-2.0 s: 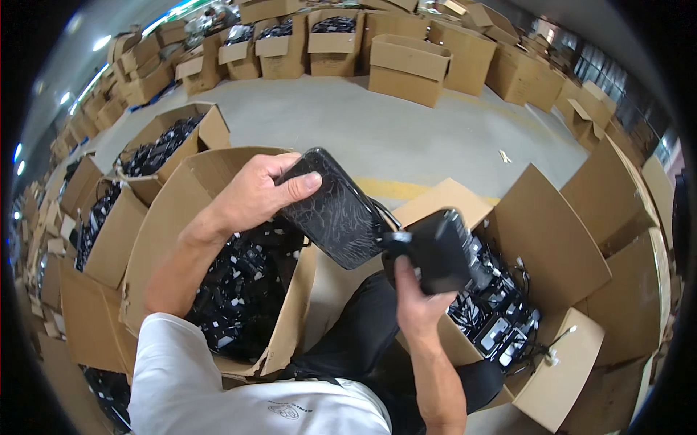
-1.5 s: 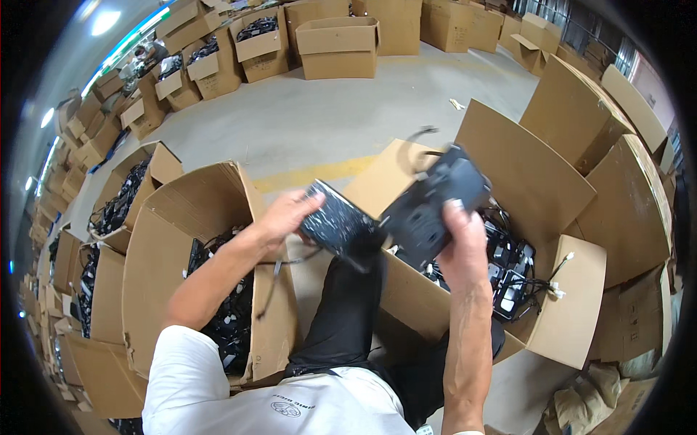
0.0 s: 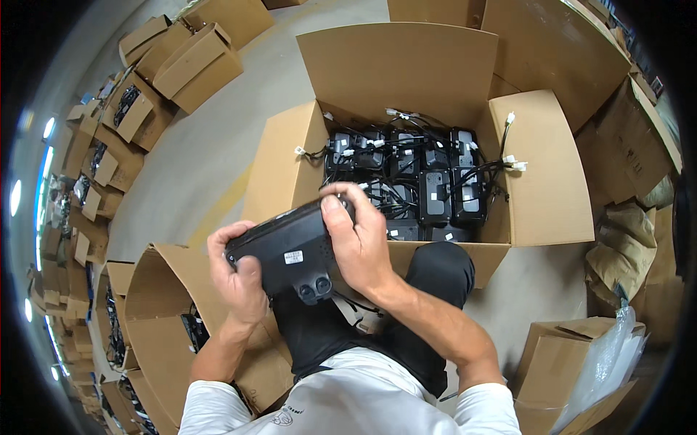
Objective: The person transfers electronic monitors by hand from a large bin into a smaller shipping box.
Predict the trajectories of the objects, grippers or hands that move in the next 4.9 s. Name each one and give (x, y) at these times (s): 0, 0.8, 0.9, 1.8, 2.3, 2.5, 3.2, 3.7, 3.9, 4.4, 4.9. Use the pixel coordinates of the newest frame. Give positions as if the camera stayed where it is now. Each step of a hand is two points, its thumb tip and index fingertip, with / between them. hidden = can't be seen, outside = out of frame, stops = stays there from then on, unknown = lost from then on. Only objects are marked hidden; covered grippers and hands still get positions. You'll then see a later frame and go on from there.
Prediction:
black monitor with cable: (290, 250) (392, 200) (394, 200) (402, 201) (401, 195) (400, 188) (401, 193) (396, 185) (398, 186) (405, 192) (405, 190)
left hand: (249, 262)/(237, 223) (394, 204)/(393, 208) (397, 205)/(397, 209) (401, 210)/(403, 210) (401, 208)/(402, 203) (401, 205)/(400, 205) (394, 210)/(391, 210) (380, 194)/(386, 192) (384, 194)/(388, 193) (385, 184)/(382, 178) (398, 151)/(397, 146)
right hand: (327, 200)/(328, 197) (432, 175)/(431, 175) (433, 180)/(432, 180) (409, 236)/(399, 192) (404, 212)/(394, 187) (404, 205)/(395, 182) (401, 212)/(395, 188) (378, 209)/(375, 184) (385, 208)/(382, 184) (400, 209)/(395, 190) (405, 210)/(398, 190)

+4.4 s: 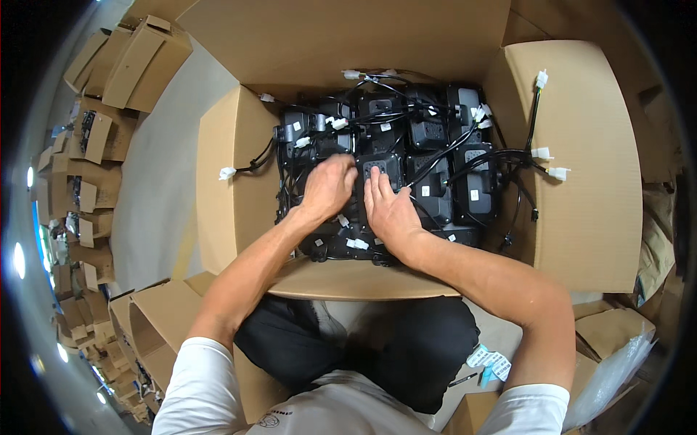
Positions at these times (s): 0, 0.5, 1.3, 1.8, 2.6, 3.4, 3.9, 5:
black monitor with cable: hidden hidden hidden hidden (188, 373) (91, 385) (207, 374) (138, 216)
black monitor with cable: hidden hidden hidden hidden (160, 374) (154, 329) (195, 338) hidden
left hand: (357, 175)/(352, 165) (371, 122)/(368, 114) (214, 373)/(214, 375) (239, 364)/(227, 361) (167, 397)/(159, 387) (120, 325)/(136, 301) (159, 285)/(191, 281) (148, 241)/(184, 205)
right hand: (381, 207)/(372, 181) (387, 208)/(376, 180) (414, 193)/(405, 156) (459, 198)/(468, 182) (338, 226)/(348, 207) (118, 374)/(64, 327) (253, 399)/(226, 400) (199, 268)/(225, 175)

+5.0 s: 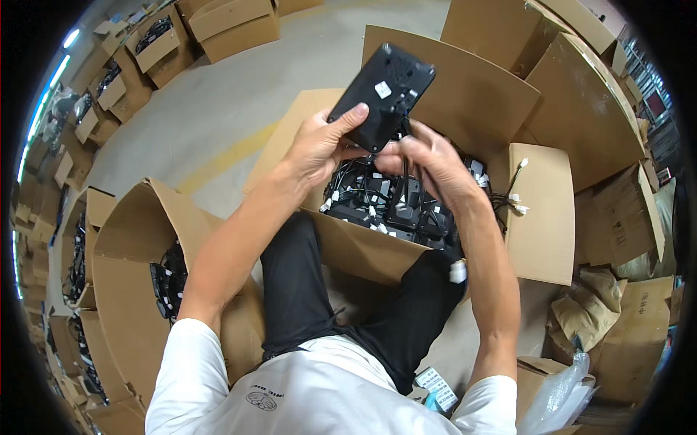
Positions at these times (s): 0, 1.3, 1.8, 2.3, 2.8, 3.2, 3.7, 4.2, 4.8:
black monitor with cable: (381, 98) hidden (379, 197) stops
black monitor with cable: hidden hidden hidden hidden hidden hidden (232, 165) (329, 142) (285, 223)
black monitor with cable: hidden hidden hidden hidden hidden hidden (229, 248) (292, 192) (261, 187)
left hand: (367, 111)/(371, 117) (410, 199)/(407, 200) (155, 298)/(151, 306) (199, 353)/(196, 353) (191, 330)/(183, 325) (148, 303)/(147, 296) (214, 197)/(227, 169) (270, 171)/(276, 162) (240, 180)/(262, 165)
right hand: (405, 138)/(398, 123) (391, 212)/(385, 200) (429, 194)/(429, 175) (428, 216)/(428, 197) (425, 216)/(428, 198) (419, 199)/(423, 186) (238, 168)/(252, 151) (324, 144)/(322, 127) (273, 215)/(290, 173)

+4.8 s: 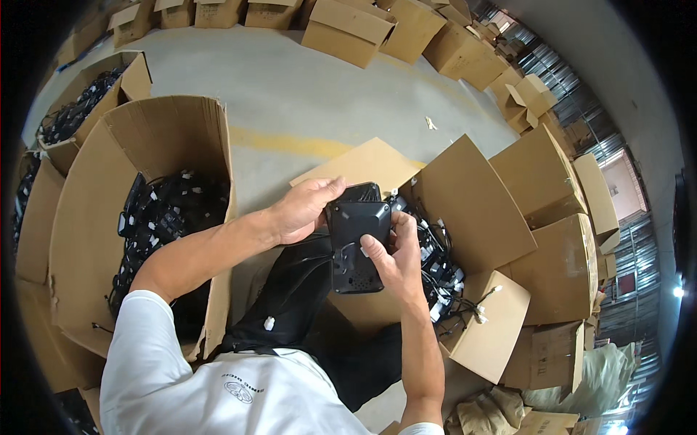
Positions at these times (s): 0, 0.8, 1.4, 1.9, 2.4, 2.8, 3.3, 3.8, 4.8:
black monitor with cable: (358, 247) (396, 251) (435, 202) (361, 235) (356, 235) (357, 232) (370, 233) stops
black monitor with cable: (355, 207) (404, 232) hidden hidden hidden hidden hidden hidden hidden
pair of black monitors with cables: hidden hidden hidden hidden hidden hidden hidden (174, 249) (161, 223)
left hand: (348, 191)/(362, 189) (373, 197)/(386, 215) (441, 213)/(431, 213) (359, 236)/(345, 226) (329, 249)/(365, 229) (337, 247)/(359, 220) (191, 139)/(183, 138) (191, 263)/(176, 238) (124, 165)/(129, 165)
right hand: (365, 238)/(385, 213) (424, 253)/(448, 238) (447, 234)/(435, 227) (386, 253)/(384, 253) (385, 252)/(382, 251) (401, 250)/(403, 239) (422, 274)/(428, 261) (418, 288)/(421, 276) (414, 281)/(417, 273)

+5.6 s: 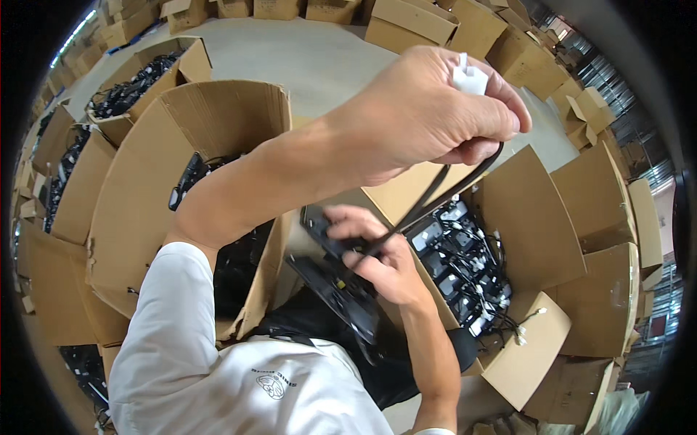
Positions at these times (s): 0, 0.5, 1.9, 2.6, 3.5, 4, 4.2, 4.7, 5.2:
pair of black monitors with cables: (338, 277) (392, 287) (466, 274) (509, 238) (434, 266) hidden hidden hidden hidden
pair of black monitors with cables: hidden hidden hidden hidden hidden hidden hidden (224, 268) (198, 178)
left hand: (518, 124)/(518, 131) (511, 134)/(518, 142) (452, 309)/(465, 262) (506, 202)/(507, 212) (502, 227)/(490, 200) (404, 121)/(399, 106) (237, 164)/(235, 169) (239, 266)/(230, 269) (187, 145)/(186, 160)
right hand: (352, 260)/(337, 231) (455, 274)/(429, 285) (515, 265)/(495, 258) (531, 247)/(545, 232) (455, 267)/(445, 269) (433, 284)/(440, 297) (434, 278)/(435, 291) (448, 287)/(447, 282) (417, 235)/(418, 226)

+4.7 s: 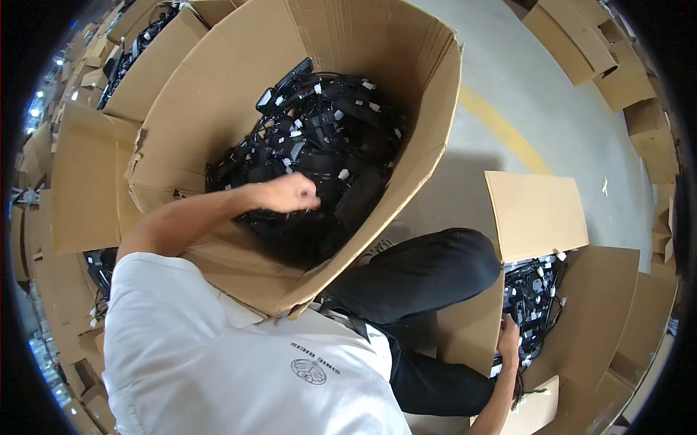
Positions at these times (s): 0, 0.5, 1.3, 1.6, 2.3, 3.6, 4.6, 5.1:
pair of black monitors with cables: (300, 201) (321, 108) (514, 397) (538, 399) (540, 391) (529, 355) (534, 361) (474, 334)
left hand: (318, 207)/(305, 203) (321, 56)/(309, 75) (586, 277)/(576, 277) (556, 359)/(547, 355) (555, 367)/(550, 376) (536, 355)/(545, 336) (558, 367)/(569, 343) (547, 322)/(546, 306)
right hand: (497, 321)/(499, 314) (518, 281)/(522, 270) (576, 397)/(545, 383) outside/(552, 425) outside/(547, 402) (516, 377)/(521, 363) (531, 364)/(545, 359) (485, 342)/(474, 339)

